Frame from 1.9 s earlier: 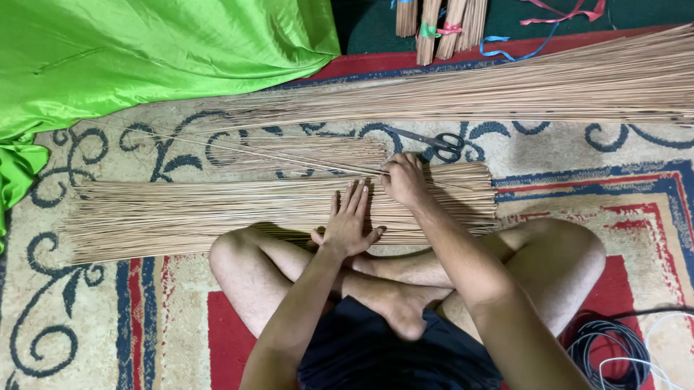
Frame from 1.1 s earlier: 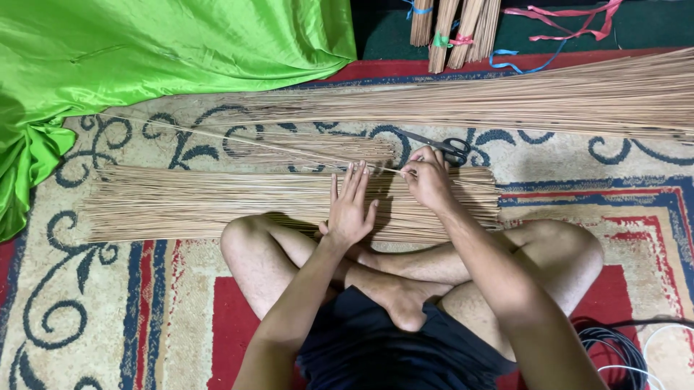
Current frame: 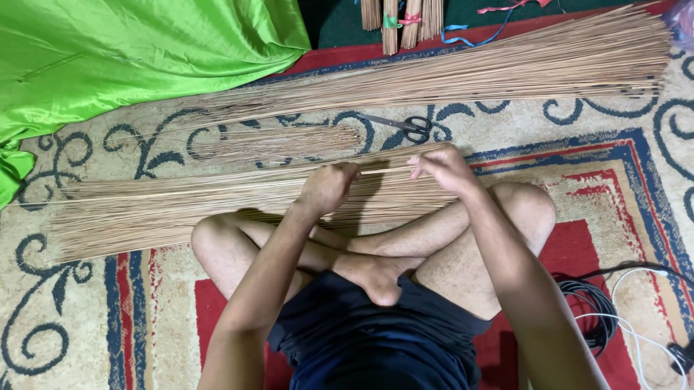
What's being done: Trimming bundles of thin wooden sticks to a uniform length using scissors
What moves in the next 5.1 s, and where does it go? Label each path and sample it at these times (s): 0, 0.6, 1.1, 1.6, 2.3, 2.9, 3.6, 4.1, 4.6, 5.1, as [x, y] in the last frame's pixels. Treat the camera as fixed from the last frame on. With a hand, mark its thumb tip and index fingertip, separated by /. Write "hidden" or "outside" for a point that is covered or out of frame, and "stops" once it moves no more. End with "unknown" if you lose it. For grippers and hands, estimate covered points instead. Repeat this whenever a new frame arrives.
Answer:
long thin wooden stick: [249, 184] [251, 181] [251, 187] [282, 188] [340, 179] [374, 175] [425, 167] [460, 171] [466, 182] [449, 191]
left hand: [350, 178]/[351, 181] [356, 182]/[360, 185] [358, 185]/[363, 183] [349, 184]/[353, 187] [342, 187]/[346, 187] [328, 187]/[332, 187] [329, 183]/[335, 182] [349, 183]/[353, 182] [337, 183]/[341, 184] [337, 187]/[329, 183]
right hand: [417, 161]/[412, 172] [451, 128]/[410, 132] [395, 180]/[390, 178] [380, 181]/[373, 180] [386, 180]/[382, 180] [410, 177]/[407, 175] [418, 174]/[414, 171] [403, 179]/[400, 179] [396, 190]/[391, 190] [371, 177]/[367, 179]

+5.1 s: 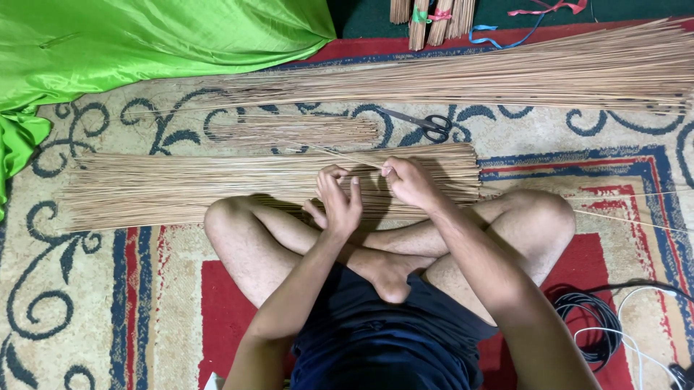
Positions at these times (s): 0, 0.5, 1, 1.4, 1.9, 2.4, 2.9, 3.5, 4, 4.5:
black-handled scissors: [421, 124] [421, 124] [420, 123] [424, 122] [367, 125] [349, 119] [349, 118] [346, 119] [342, 122] [341, 128]
long thin wooden stick: [466, 193] [462, 181] [445, 180] [447, 181] [442, 182] [439, 182] [439, 182] [441, 185] [439, 183] [435, 183]
left hand: [354, 179]/[346, 174] [332, 146]/[329, 131] [332, 146]/[335, 136] [336, 144]/[338, 133] [338, 142]/[337, 134] [342, 143]/[342, 135] [343, 143]/[342, 134] [342, 144]/[341, 136] [340, 147]/[340, 139] [336, 148]/[335, 139]
right hand: [387, 172]/[383, 175] [388, 164]/[381, 171] [432, 138]/[439, 131] [438, 142]/[444, 133] [378, 151]/[397, 142] [363, 136]/[388, 122] [366, 135]/[387, 120] [363, 135]/[383, 122] [358, 144]/[370, 124] [356, 142]/[369, 125]

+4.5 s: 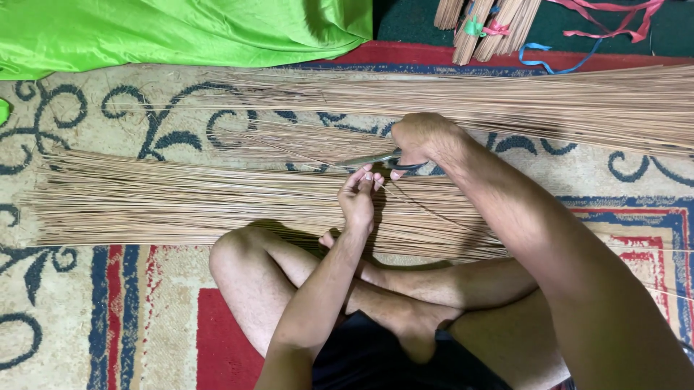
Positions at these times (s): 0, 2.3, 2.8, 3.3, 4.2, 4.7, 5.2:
black-handled scissors: [382, 158] [458, 155] stops
long thin wooden stick: [480, 232] [543, 260] [543, 257] [545, 261] [532, 242] [513, 235] [472, 224]
right hand: [396, 174]/[409, 153] [428, 225]/[423, 226] [426, 224]/[421, 225] [423, 225]/[417, 225] [440, 232]/[434, 234] [431, 233]/[423, 231] [458, 225]/[452, 225]

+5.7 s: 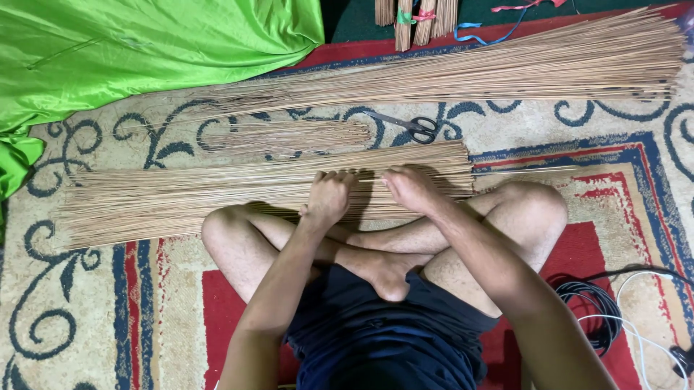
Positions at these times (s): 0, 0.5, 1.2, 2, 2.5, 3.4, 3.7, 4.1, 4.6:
long thin wooden stick: [385, 179] [353, 176] [300, 178] [289, 177] hidden hidden hidden hidden hidden
left hand: [345, 189]/[351, 187] [329, 184]/[333, 183] [333, 182]/[336, 185] [356, 178]/[355, 178] [350, 183]/[353, 167] [367, 198]/[360, 170] [365, 198]/[359, 170] [356, 169]/[349, 152] [300, 109]/[295, 117]
right hand: [390, 185]/[385, 185] [406, 179]/[402, 180] [427, 174]/[423, 178] [465, 170]/[460, 172] [476, 142]/[478, 154] [463, 130]/[474, 156] [462, 133]/[476, 154] [452, 140]/[467, 139] [357, 139]/[357, 133]

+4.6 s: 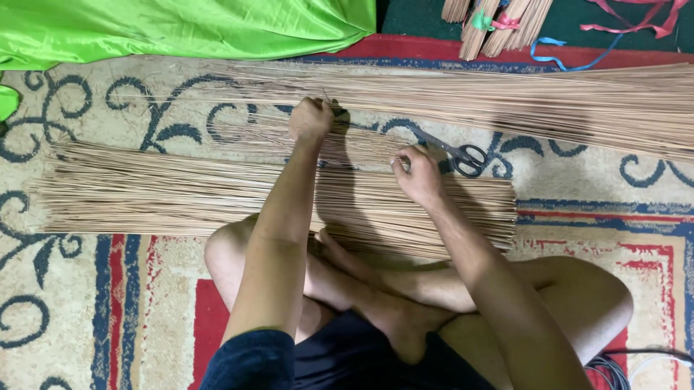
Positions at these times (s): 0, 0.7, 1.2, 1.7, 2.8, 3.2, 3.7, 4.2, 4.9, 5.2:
long thin wooden stick: hidden hidden hidden [462, 98] [495, 138] [519, 159] [531, 179] [479, 192] [411, 202] [359, 195]
left hand: [330, 107]/[321, 113] [306, 143]/[309, 140] [332, 95]/[331, 88] [326, 104]/[331, 83] [329, 174]/[332, 169] [334, 185]/[333, 179] [337, 189]/[336, 187] [378, 205]/[382, 202] [392, 211]/[389, 210] [371, 207]/[367, 206]
right hand: [393, 163]/[394, 155] [389, 142]/[390, 137] [387, 126]/[389, 122] [384, 129]/[387, 125] [384, 164]/[385, 160] [415, 167]/[418, 165] [448, 182]/[450, 177] [415, 197]/[418, 195] [432, 209]/[432, 206] [479, 209]/[474, 201]

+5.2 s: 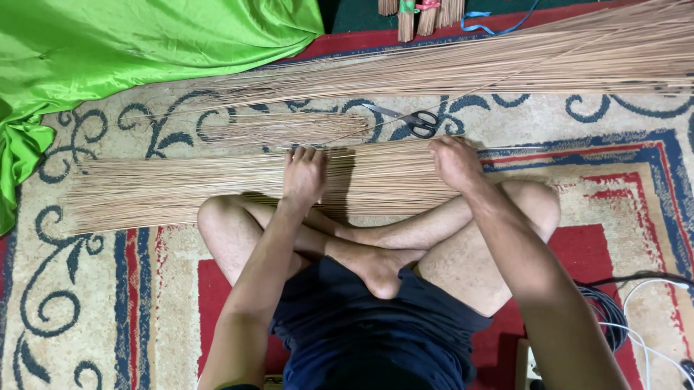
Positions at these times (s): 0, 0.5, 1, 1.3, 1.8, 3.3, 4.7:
long thin wooden stick: [320, 156] [275, 149] [273, 178] [271, 172] [264, 176] [252, 161] [311, 165]
left hand: [328, 162]/[326, 162] [365, 156]/[361, 158] [358, 168]/[355, 168] [355, 170]/[355, 170] [359, 176]/[359, 174] [331, 157]/[334, 157] [347, 169]/[349, 172]
right hand: [432, 155]/[427, 149] [454, 156]/[448, 155] [464, 155]/[461, 152] [460, 157]/[458, 154] [461, 167]/[459, 161] [451, 138]/[463, 125] [411, 169]/[406, 165]

